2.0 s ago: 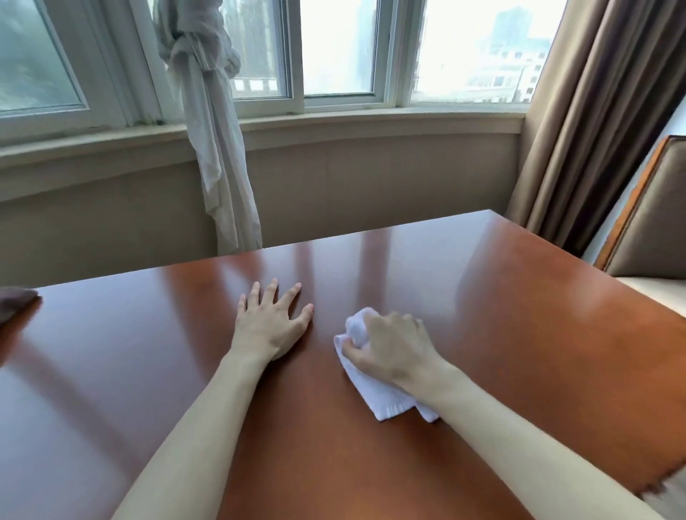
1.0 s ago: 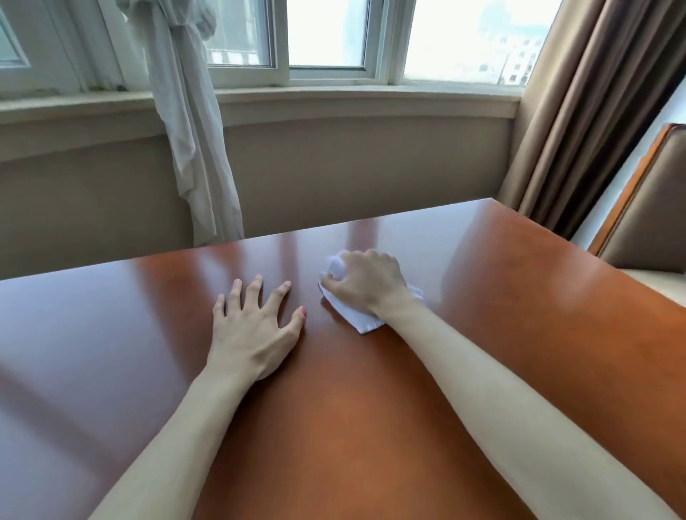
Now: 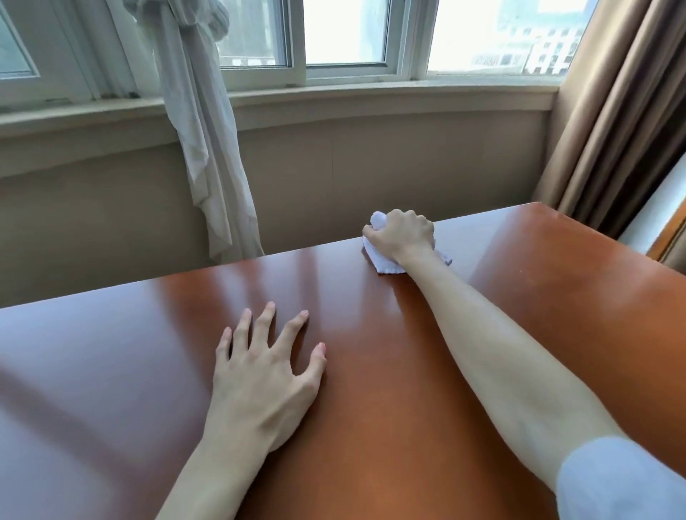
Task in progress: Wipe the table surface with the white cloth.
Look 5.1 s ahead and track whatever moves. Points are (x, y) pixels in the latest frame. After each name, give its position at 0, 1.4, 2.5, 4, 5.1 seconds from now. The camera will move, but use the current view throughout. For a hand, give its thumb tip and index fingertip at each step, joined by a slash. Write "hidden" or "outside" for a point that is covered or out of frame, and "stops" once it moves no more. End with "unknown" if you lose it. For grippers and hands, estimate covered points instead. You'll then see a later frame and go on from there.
white cloth: (390, 251) outside outside (512, 491) (463, 366)
left hand: (318, 349)/(301, 307) outside unknown
right hand: (373, 230)/(392, 239) outside outside (458, 426)/(495, 424) (423, 315)/(443, 326)

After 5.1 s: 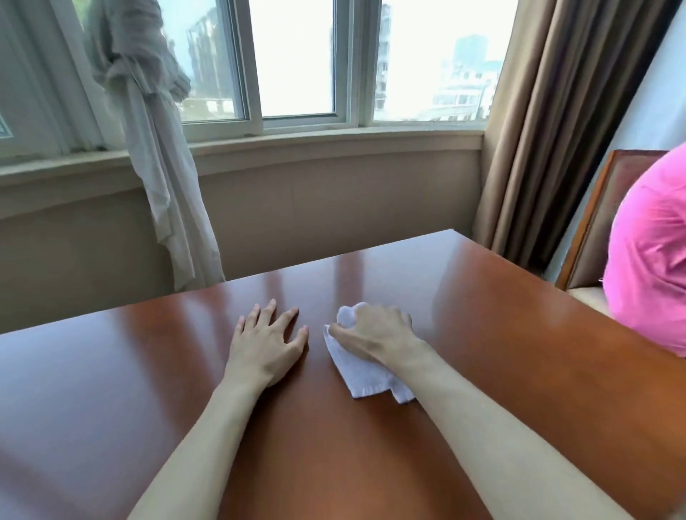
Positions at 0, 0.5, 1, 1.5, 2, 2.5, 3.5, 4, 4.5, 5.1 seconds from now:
white cloth: (364, 362) (368, 372) (352, 260) (378, 417) (363, 304) (360, 297) (365, 260) (387, 346) (400, 364) (373, 284)
right hand: (332, 324)/(351, 332) (337, 333)/(359, 338) (342, 243)/(355, 250) (342, 372)/(365, 366) (343, 277)/(359, 282) (340, 273)/(359, 280) (356, 244)/(370, 250) (356, 315)/(377, 319) (367, 326)/(391, 334) (353, 262)/(369, 270)

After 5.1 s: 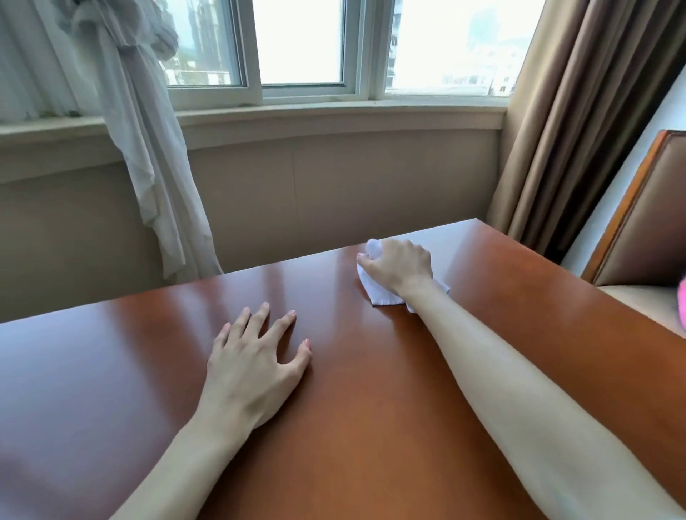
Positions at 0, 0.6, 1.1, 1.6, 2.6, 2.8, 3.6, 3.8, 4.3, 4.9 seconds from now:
white cloth: (387, 282) (437, 450) (377, 249) (461, 490) (418, 314) (462, 430) (409, 242) (416, 269) (483, 465) (410, 243)
left hand: (307, 342)/(293, 309) (353, 357)/(340, 319) (353, 354)/(337, 310) (353, 356)/(335, 319) (346, 348)/(338, 314) (346, 348)/(335, 324) (371, 326)/(353, 290) (370, 322)/(352, 291) (368, 327)/(351, 298) (371, 324)/(355, 288)
right hand: (364, 256)/(383, 266) (390, 390)/(414, 384) (365, 230)/(381, 238) (406, 428)/(422, 409) (393, 283)/(414, 293) (416, 380)/(436, 375) (402, 223)/(414, 230) (398, 244)/(416, 256) (433, 401)/(454, 395) (396, 225)/(412, 233)

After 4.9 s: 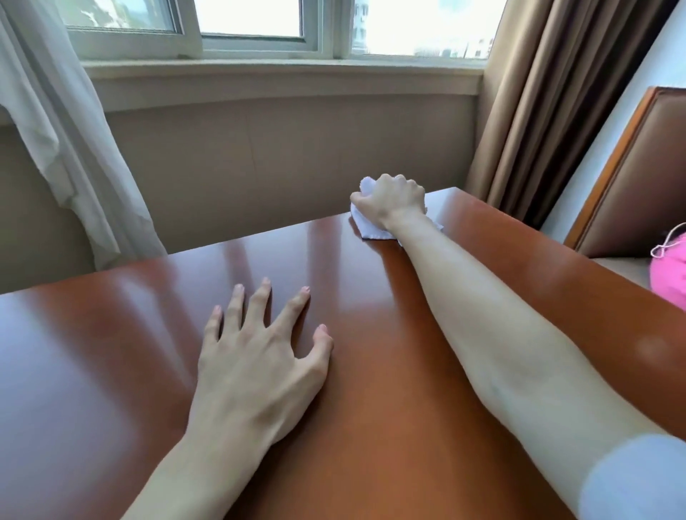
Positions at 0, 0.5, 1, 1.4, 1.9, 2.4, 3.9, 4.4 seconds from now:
white cloth: (377, 218) outside (401, 279) (397, 253) outside (412, 244) (461, 369) outside
left hand: (320, 328)/(303, 279) (319, 334)/(303, 294) (332, 332)/(308, 287) (335, 332)/(305, 285) (387, 375)/(364, 321) (374, 375)/(354, 314) (371, 374)/(350, 327) outside/(406, 441)
right hand: (360, 197)/(380, 206) outside/(476, 492) (373, 240)/(397, 250) (371, 223)/(393, 236) outside (397, 216)/(414, 227) (415, 321)/(445, 331) (600, 516)/(616, 498)

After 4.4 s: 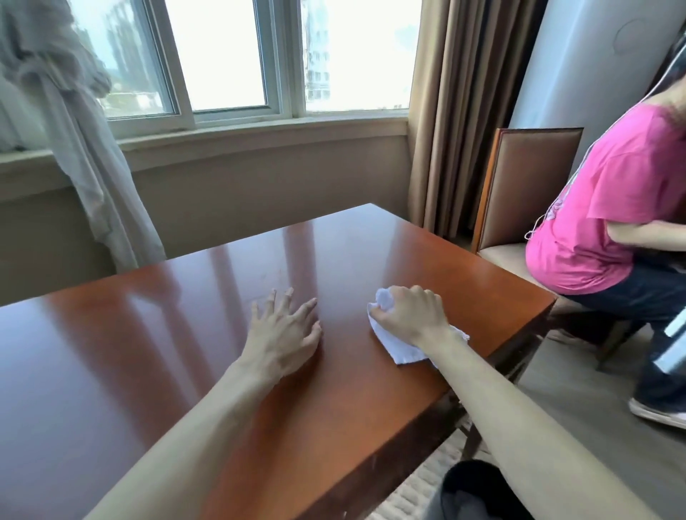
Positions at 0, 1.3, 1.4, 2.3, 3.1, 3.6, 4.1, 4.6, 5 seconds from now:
white cloth: (402, 336) (384, 306) (372, 278) (353, 291) (357, 213) (358, 272) (377, 218) (347, 261) (338, 245)
left hand: (317, 322)/(313, 298) (298, 288)/(294, 271) (306, 266)/(301, 251) (311, 250)/(301, 238) (310, 245)/(301, 232) (309, 250)/(301, 238) (309, 246)/(302, 235) (309, 249)/(302, 237) (304, 249)/(301, 237)
right hand: (373, 302)/(389, 306) (360, 277)/(379, 286) (354, 254)/(370, 261) (328, 265)/(349, 268) (350, 201)/(360, 205) (334, 252)/(344, 253) (366, 203)/(378, 208) (321, 244)/(338, 245) (318, 227)/(335, 229)

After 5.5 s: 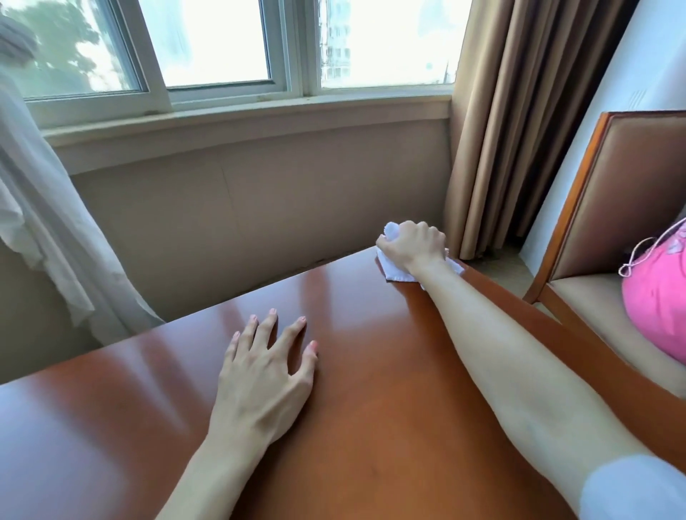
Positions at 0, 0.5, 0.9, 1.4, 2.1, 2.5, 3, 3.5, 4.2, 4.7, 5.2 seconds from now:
white cloth: (404, 262) (421, 423) (411, 255) (425, 352) (454, 288) (445, 346) (480, 424) (460, 287) (516, 375) (491, 337) (539, 489)
left hand: (310, 345)/(300, 313) (309, 352)/(300, 317) (309, 349)/(300, 311) (315, 351)/(302, 315) (377, 366)/(371, 322) (376, 360)/(368, 321) (376, 367)/(369, 326) (371, 361)/(367, 320) (375, 366)/(369, 328) (376, 361)/(367, 325) (423, 425)/(408, 367)
right hand: (385, 239)/(403, 246) (372, 379)/(392, 364) (398, 233)/(414, 240) (388, 314)/(416, 323) (431, 259)/(453, 265) (413, 306)/(438, 309) (436, 367)/(467, 366) (437, 259)/(460, 269) (477, 328)/(503, 332) (456, 301)/(481, 303) (482, 425)/(500, 403)

